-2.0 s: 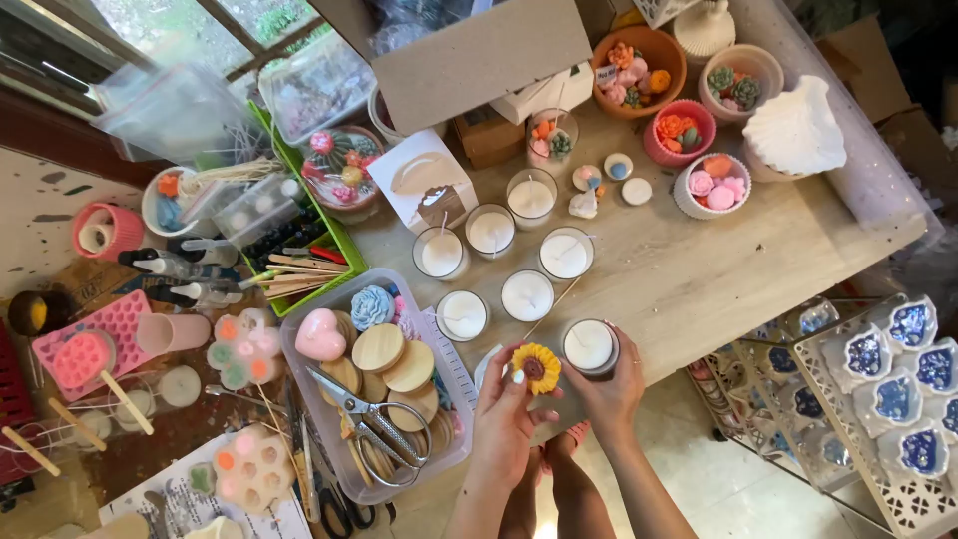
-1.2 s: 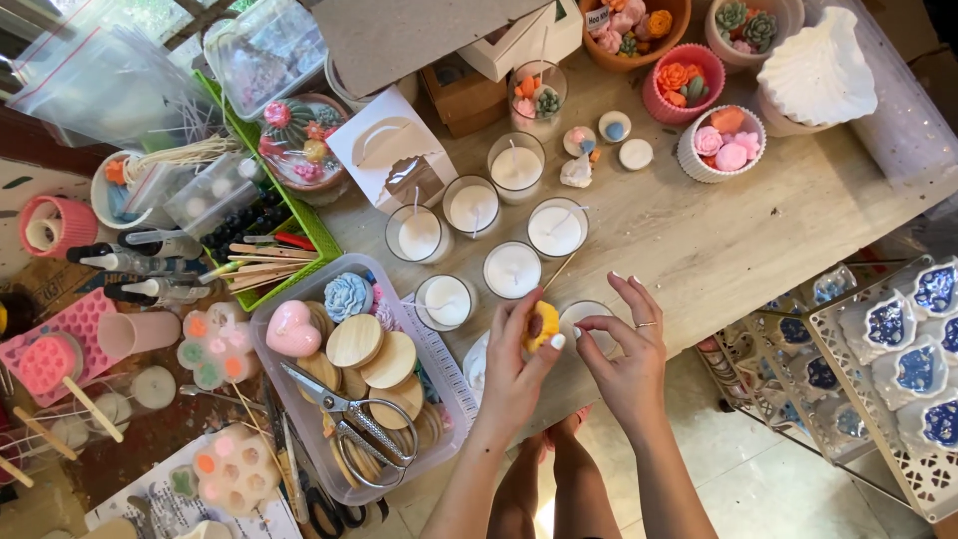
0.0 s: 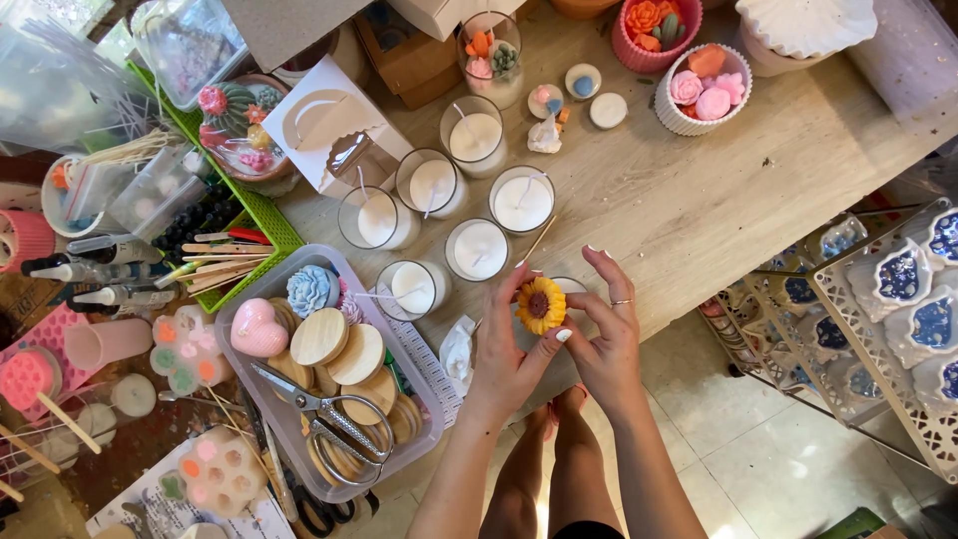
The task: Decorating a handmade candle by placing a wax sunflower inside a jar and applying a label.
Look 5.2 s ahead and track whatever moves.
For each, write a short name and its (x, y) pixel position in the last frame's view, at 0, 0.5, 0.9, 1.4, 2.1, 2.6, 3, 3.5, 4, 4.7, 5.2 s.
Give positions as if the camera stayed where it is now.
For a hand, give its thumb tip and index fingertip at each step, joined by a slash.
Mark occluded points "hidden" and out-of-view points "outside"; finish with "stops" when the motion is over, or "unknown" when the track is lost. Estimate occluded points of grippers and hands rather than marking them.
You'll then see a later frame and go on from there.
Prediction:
left hand: (566, 329)/(519, 266) (574, 329)/(530, 260) (580, 337)/(532, 259) (544, 325)/(519, 253) (552, 327)/(523, 247) (559, 326)/(530, 247) (573, 333)/(537, 249) (575, 341)/(543, 256) (568, 348)/(558, 267) (569, 350)/(554, 263) (565, 355)/(557, 264)
right hand: (556, 322)/(560, 304) (561, 320)/(564, 304) (560, 322)/(565, 302) (566, 317)/(568, 311) (562, 320)/(563, 311) (567, 320)/(566, 308) (565, 323)/(566, 308) (564, 326)/(575, 310) (588, 322)/(592, 301) (581, 326)/(577, 304) (571, 329)/(567, 310)

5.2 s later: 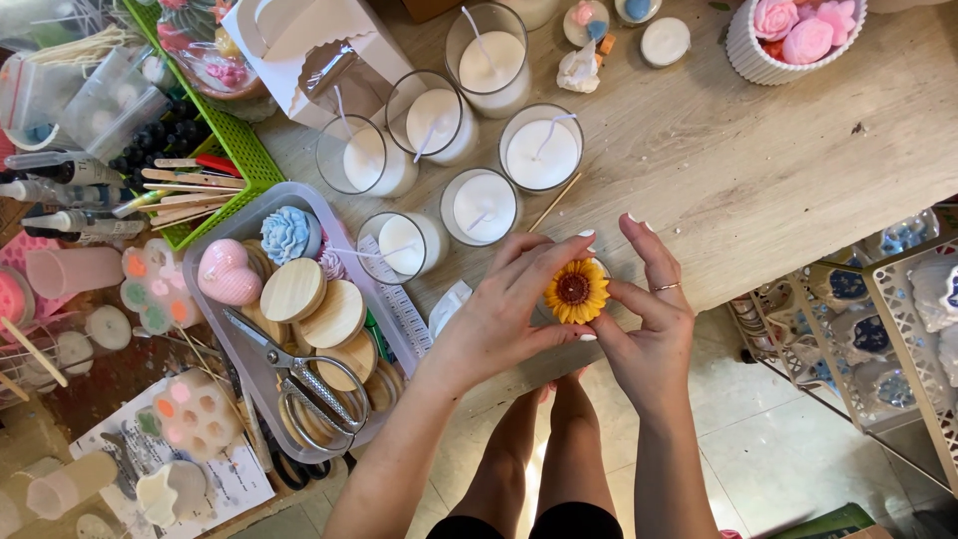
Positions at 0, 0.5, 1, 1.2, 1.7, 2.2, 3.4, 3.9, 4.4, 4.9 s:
yellow wax sunflower: (575, 289) (574, 291) (568, 299) (565, 302) (556, 302) (561, 284) (565, 281) (570, 282) stops
left hand: (582, 342)/(588, 236) (577, 341)/(587, 233) (578, 333)/(606, 241) (580, 334)/(607, 239) (579, 335)/(601, 242) (548, 306)/(559, 224) (553, 291)/(557, 232) (555, 287)/(556, 238) (558, 287)/(560, 241) (561, 289)/(564, 245)
right hand: (591, 310)/(589, 288) (594, 311)/(597, 291) (582, 300)/(587, 278) (579, 300)/(587, 286) (589, 295)/(591, 277) (595, 291)/(599, 284) (619, 281)/(616, 266) (596, 281)/(606, 258) (604, 282)/(629, 271) (606, 284)/(632, 278)

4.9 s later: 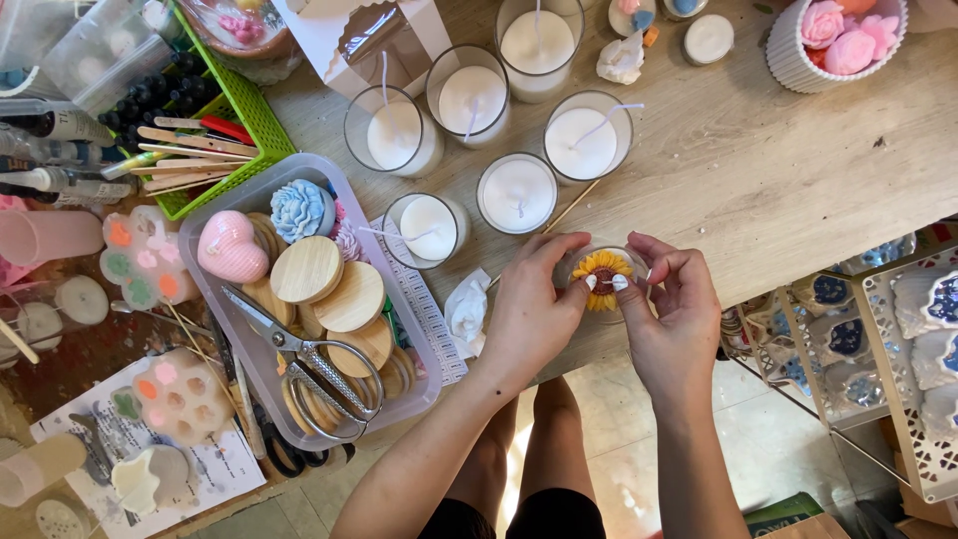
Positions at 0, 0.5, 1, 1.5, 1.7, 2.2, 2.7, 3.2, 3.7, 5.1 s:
glass jar candle with white wax: (605, 280) (605, 280) (593, 283) (595, 283) (594, 285) (607, 289) outside hidden hidden hidden
left hand: (580, 283)/(586, 238) (560, 306)/(548, 272) (607, 324)/(546, 239) (620, 306)/(550, 226) (618, 306)/(550, 228) (641, 313)/(524, 222) unknown
right hand: (622, 280)/(651, 275) (732, 292)/(736, 294) (601, 306)/(612, 257) (601, 297)/(608, 253) (600, 299)/(608, 255) (628, 313)/(646, 270) unknown

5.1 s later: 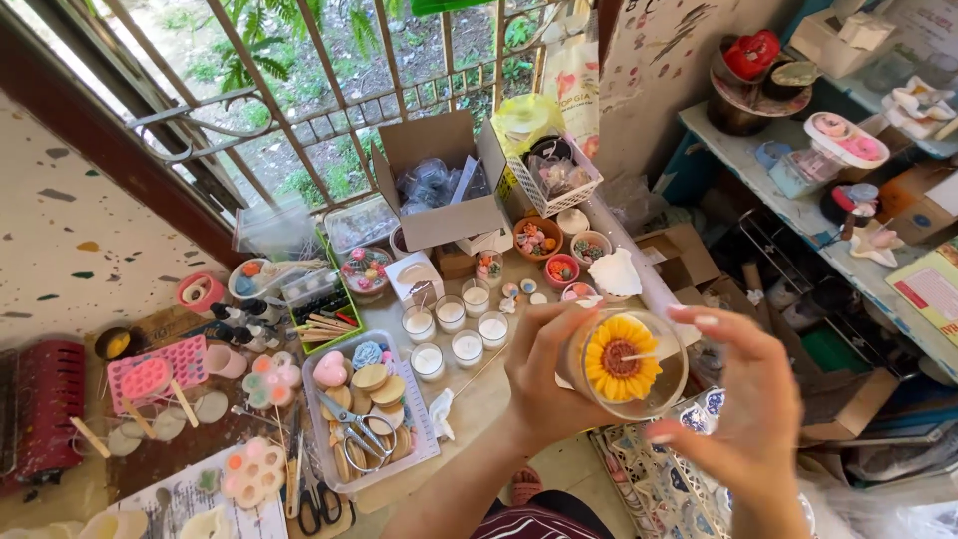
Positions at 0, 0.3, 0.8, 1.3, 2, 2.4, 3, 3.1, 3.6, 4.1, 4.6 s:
yellow wax sunflower: (621, 358) (615, 348) (361, 395) (362, 377) (487, 357) (507, 359) (508, 350) (507, 348) (490, 339) (481, 326) (517, 343)
glass jar candle with white wax: (623, 362) (604, 352) (362, 396) (363, 379) (479, 363) (498, 363) (498, 353) (497, 352) (479, 341) (468, 330) (508, 344)
crumpled white tissue: (442, 413) (442, 413) hidden hidden (457, 303) (461, 303) (498, 300) (502, 301) (538, 331) (548, 334) (558, 337)
left hand: (653, 392)/(587, 313) (618, 392)/(550, 308) (305, 403)/(348, 371) (287, 366)/(357, 350) (411, 316)/(488, 330) (443, 315)/(496, 332) (450, 314)/(483, 326) (443, 315)/(479, 318) (414, 323)/(455, 310) (402, 331)/(444, 289) (453, 305)/(501, 327)
right hand: (639, 424)/(711, 323) (586, 396)/(685, 274) (431, 358)/(430, 348) (422, 388)/(424, 372) (476, 313)/(462, 291) (488, 321)/(472, 294) (507, 312)/(504, 293) (510, 313)/(507, 296) (511, 319)/(512, 321) (519, 321)/(523, 330) (533, 317)/(539, 315)

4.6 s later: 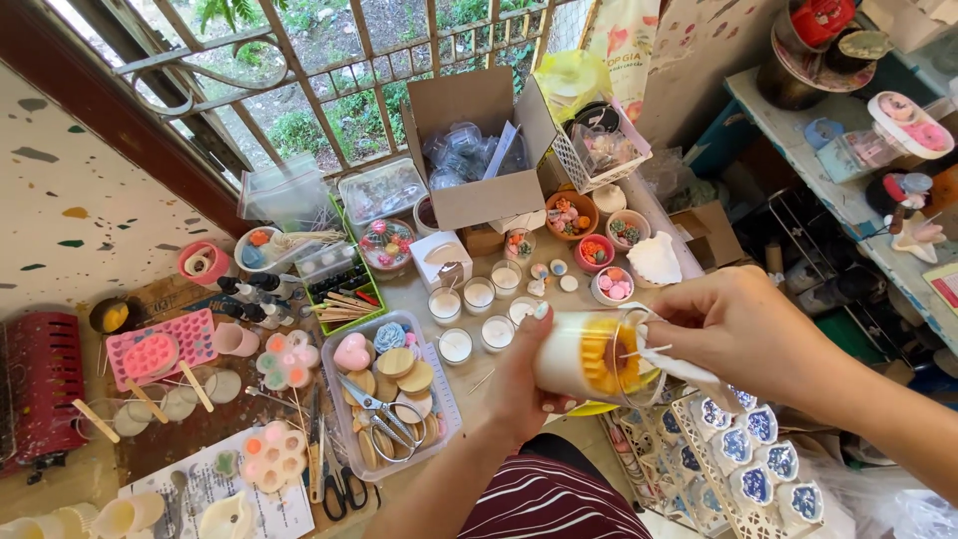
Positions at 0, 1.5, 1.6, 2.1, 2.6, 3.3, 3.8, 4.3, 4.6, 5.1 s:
yellow wax sunflower: (609, 356) (606, 373) (607, 373) (607, 369) (612, 376) (609, 385) (609, 390) (601, 369) (616, 398) (615, 394)
glass jar candle with white wax: (597, 356) (593, 371) (595, 371) (595, 369) (599, 376) (596, 382) (596, 385) (590, 370) (610, 398) (610, 394)
crumpled white tissue: (681, 368) (699, 344) (706, 340) (701, 347) (679, 360) (683, 388) (656, 398) (705, 393) (719, 414) (693, 419)
left hand: (539, 308)/(585, 332) (518, 337)/(571, 323) (521, 334)/(571, 324) (527, 324)/(580, 336) (537, 324)/(587, 348) (532, 329)/(569, 348) (531, 334)/(569, 338) (530, 320)/(587, 350) (553, 337)/(620, 353) (545, 347)/(604, 342)
right hand: (642, 336)/(643, 330) (743, 424)/(688, 372) (733, 414)/(682, 371) (726, 412)/(694, 379) (712, 423)/(665, 382) (699, 434)/(656, 398) (698, 453)/(645, 427) (750, 417)/(724, 409) (712, 389)/(683, 316) (626, 396)/(607, 334)

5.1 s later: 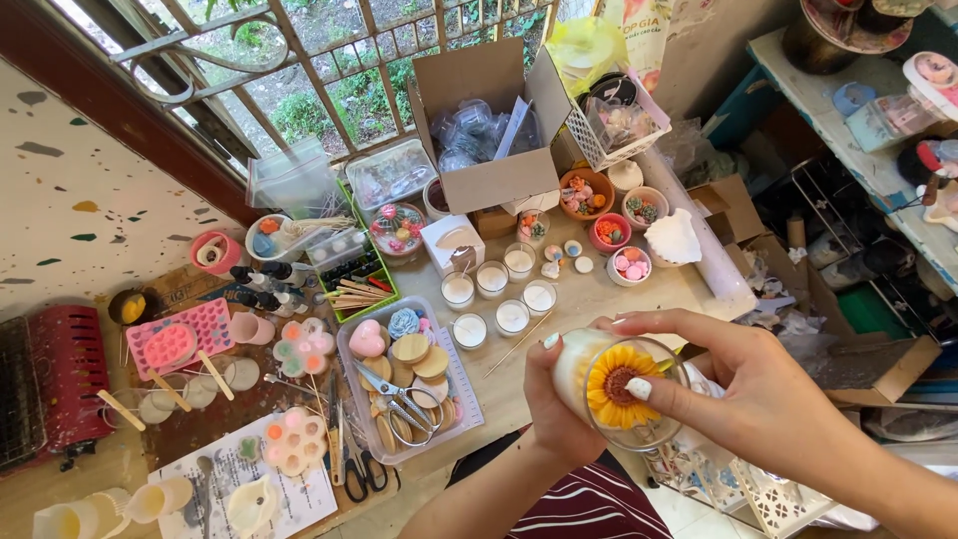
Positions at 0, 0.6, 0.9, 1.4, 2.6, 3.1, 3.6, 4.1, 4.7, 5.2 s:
yellow wax sunflower: (623, 386) (627, 376) (627, 375) (630, 374) (586, 306) (580, 290) (580, 294) (580, 293) (581, 293) (577, 287)
glass jar candle with white wax: (618, 386) (621, 377) (621, 377) (622, 375) (587, 310) (582, 292) (581, 295) (580, 294) (581, 295) (577, 288)
crumpled white tissue: (704, 412) (700, 396) (702, 396) (719, 400) hidden (598, 309) hidden hidden hidden hidden
left hand: (551, 339)/(612, 333) (553, 334)/(610, 328) (553, 331)/(612, 324) (558, 330)/(620, 327) (527, 366)/(530, 364) (574, 294)/(569, 287) (576, 290)/(572, 287) (577, 290)/(573, 288) (577, 289)/(573, 290) (561, 284)/(558, 285)
right hand: (634, 388)/(615, 325) (639, 380)/(624, 327) (640, 379)/(627, 327) (656, 367)/(631, 308) (574, 321)/(598, 295) (579, 307)/(597, 280) (575, 301)/(576, 284) (579, 298)/(576, 285) (579, 300)/(576, 286) (623, 302)/(625, 307)

